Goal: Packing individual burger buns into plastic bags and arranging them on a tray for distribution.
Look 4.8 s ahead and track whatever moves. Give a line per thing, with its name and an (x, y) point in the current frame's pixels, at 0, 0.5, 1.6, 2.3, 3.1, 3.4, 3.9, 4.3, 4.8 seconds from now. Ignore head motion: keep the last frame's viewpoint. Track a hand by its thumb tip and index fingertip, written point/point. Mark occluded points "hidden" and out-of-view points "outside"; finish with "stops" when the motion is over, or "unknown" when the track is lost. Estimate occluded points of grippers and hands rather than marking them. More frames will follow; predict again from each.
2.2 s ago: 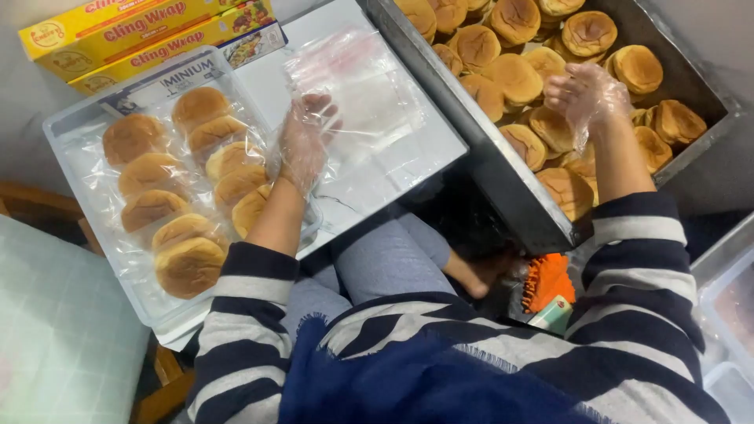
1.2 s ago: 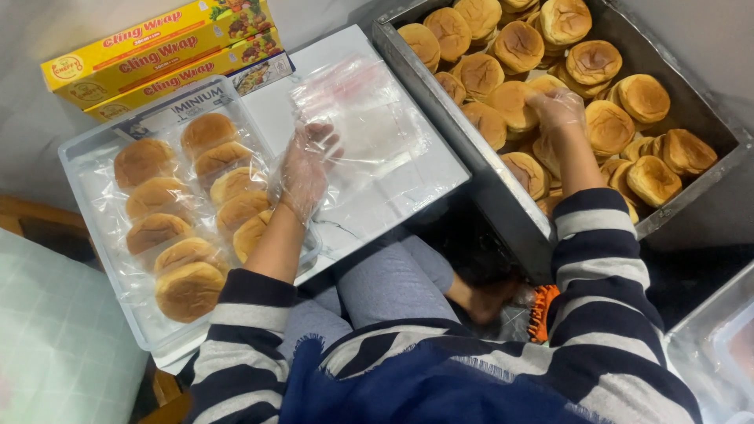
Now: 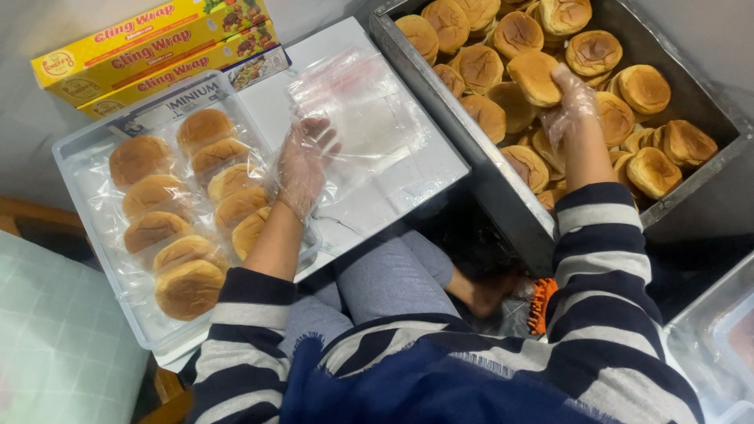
golden burger bun: (535, 78) (533, 84) (553, 95) stops
golden burger bun: (643, 88) (643, 88) (643, 88) (640, 77) (623, 57) (540, 68) (425, 104) (417, 132) (390, 152)
clear plastic bag: (339, 166) (340, 167) (340, 168) (346, 163) (343, 174) (341, 175) (342, 171) (343, 169) (373, 185)
left hand: (297, 119)/(314, 125) (296, 120)/(315, 125) (299, 120)/(317, 125) (298, 117)/(318, 119) (301, 127)/(319, 131) (295, 129)/(314, 133) (287, 130)/(310, 130) (286, 130)/(307, 126) (335, 142)/(356, 146)
right hand: (556, 65)/(556, 65) (545, 81)/(556, 77) (654, 91)/(679, 110) (645, 60)/(681, 88) (638, 53)/(637, 48) (556, 57)/(559, 58) (444, 98)/(446, 87) (435, 111)/(430, 106) (410, 138)/(405, 124)

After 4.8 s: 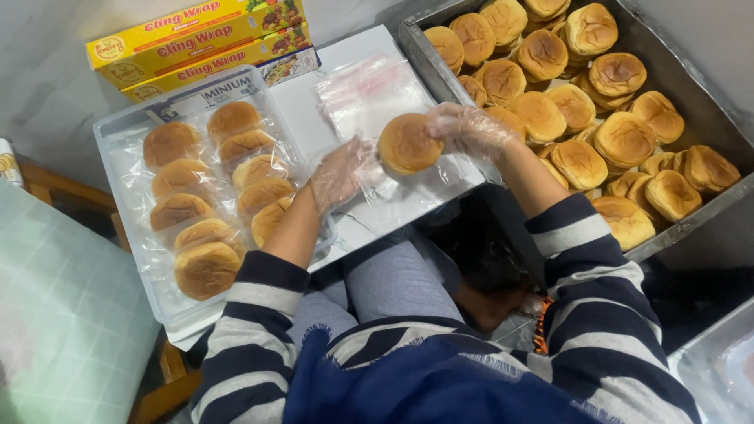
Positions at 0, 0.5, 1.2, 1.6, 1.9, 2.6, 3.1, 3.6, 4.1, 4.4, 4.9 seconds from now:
golden burger bun: (410, 143) (388, 167) (360, 132) (380, 141) (391, 155) (375, 147) (389, 142) (375, 146) (376, 147) (372, 151) (376, 140)
clear plastic bag: (390, 175) (388, 178) (364, 142) (382, 147) (391, 158) (383, 142) (391, 135) (383, 140) (384, 134) (379, 144) (378, 137)
left hand: (357, 131)/(376, 137) (346, 126)/(373, 122) (346, 120)/(342, 117) (349, 118)/(360, 115) (370, 132)/(368, 131) (339, 115)/(348, 111) (340, 116)/(351, 119) (327, 114)/(340, 120) (326, 114)/(343, 124) (324, 114)/(337, 123) (335, 120)/(344, 124)
right hand: (429, 132)/(426, 119) (414, 156)/(408, 140) (466, 77)/(421, 114) (420, 132)/(421, 133) (425, 130)/(425, 130) (426, 120)/(439, 112) (437, 111)/(431, 111) (423, 121)/(423, 118) (434, 109)/(427, 115) (414, 130)/(420, 109) (427, 118)/(422, 105)

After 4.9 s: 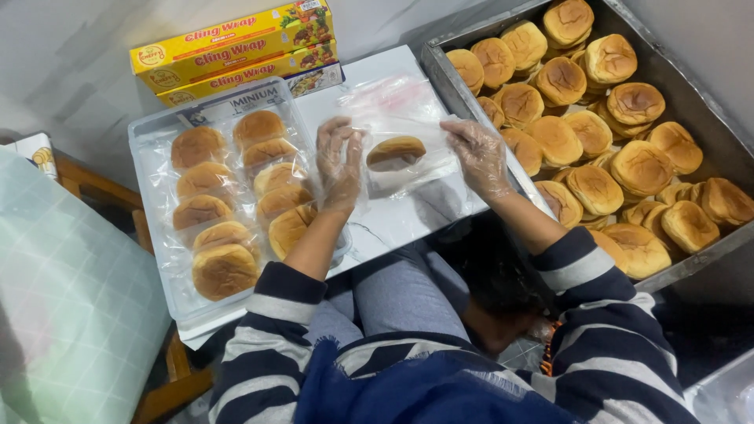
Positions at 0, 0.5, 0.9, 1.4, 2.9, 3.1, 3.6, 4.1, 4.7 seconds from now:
golden burger bun: (396, 154) (391, 159) (417, 176) (392, 189) (253, 108) stops
clear plastic bag: (398, 152) (397, 158) (415, 176) (392, 186) (252, 104) stops
left hand: (357, 133)/(365, 137) (355, 132)/(361, 134) (365, 150)/(360, 144) (339, 164)/(351, 158) (212, 240)/(203, 226) (210, 240)/(202, 226) (213, 240)/(205, 225) (229, 234)/(222, 223) (234, 230)/(227, 222)
right hand: (445, 136)/(441, 123) (437, 139)/(434, 143) (445, 135)/(448, 144) (410, 146)/(403, 140) (251, 74)/(265, 76) (263, 71)/(271, 75) (307, 52)/(311, 57) (442, 114)/(447, 115) (410, 151)/(431, 123)

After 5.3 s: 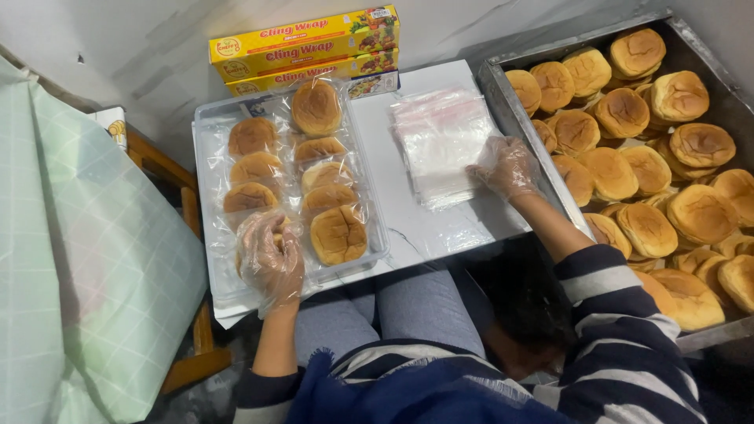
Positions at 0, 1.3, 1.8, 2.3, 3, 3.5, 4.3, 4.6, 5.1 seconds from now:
clear plastic bag: (448, 148) (452, 146) (455, 136) (459, 128) (472, 142) (465, 144) (453, 127) (444, 166) (444, 193)
left hand: (285, 225)/(283, 217) (294, 220)/(290, 210) (450, 147)/(408, 141) (414, 125)/(420, 112) (432, 140)/(441, 133) (424, 128)/(432, 125) (379, 118)/(412, 101) (397, 117)/(414, 99) (402, 122)/(430, 109)
right hand: (469, 171)/(489, 145) (507, 141)/(504, 137) (479, 153)/(478, 145) (508, 122)/(501, 124) (517, 136)/(524, 131) (512, 139)/(509, 139) (508, 129)/(489, 129) (492, 154)/(471, 161) (471, 201)/(443, 187)

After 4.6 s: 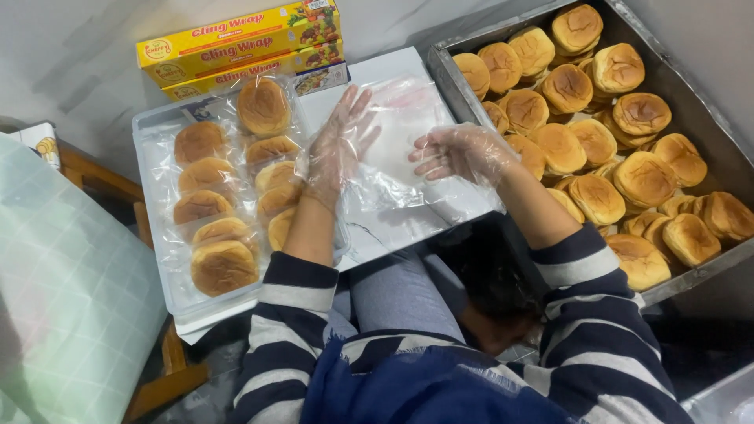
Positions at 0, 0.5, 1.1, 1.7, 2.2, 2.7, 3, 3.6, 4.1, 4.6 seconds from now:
clear plastic bag: (389, 153) (391, 180) (394, 188) (399, 186) (402, 179) (409, 179) (415, 176) (429, 183) (449, 198) (436, 194)
left hand: (334, 107)/(352, 87) (341, 112)/(370, 97) (357, 121)/(384, 109) (354, 119)/(381, 109) (370, 123)/(392, 117) (377, 121)/(399, 112) (378, 139)/(403, 126) (383, 130)/(405, 113) (420, 154)/(441, 141) (398, 151)/(418, 155)
right hand: (431, 136)/(414, 146) (415, 185)/(389, 174) (407, 175)/(392, 156) (422, 157)/(383, 155) (444, 124)/(402, 132) (448, 125)/(393, 157) (436, 134)/(380, 173) (478, 142)/(421, 178) (504, 153)/(442, 186) (509, 139)/(457, 158)

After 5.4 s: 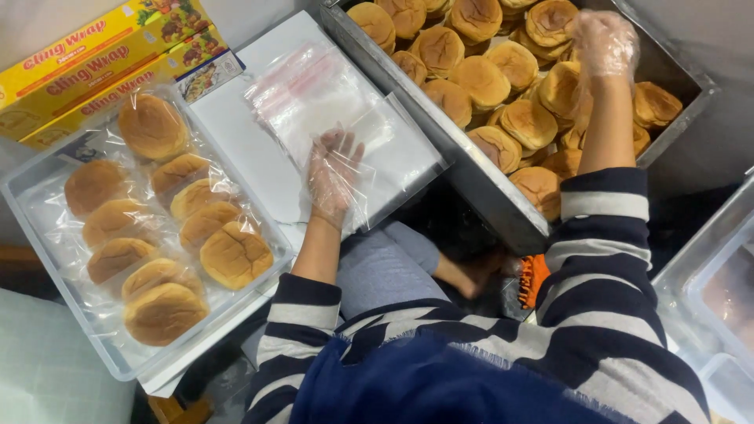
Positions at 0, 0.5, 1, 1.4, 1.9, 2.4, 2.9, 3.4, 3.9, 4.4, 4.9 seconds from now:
golden burger bun: (565, 87) (563, 87) (562, 83) (587, 50) (579, 52) (556, 81) (556, 81) (556, 82) (551, 79) (541, 77) (528, 42)
right hand: (582, 29)/(576, 26) (556, 72)/(610, 69) (553, 80)/(598, 68) (596, 48)/(628, 31) (582, 52)/(617, 42) (611, 23)/(603, 42) (635, 40)/(620, 40) (565, 64)/(595, 96) (552, 72)/(563, 93) (556, 104)/(559, 88) (557, 35)/(560, 30)

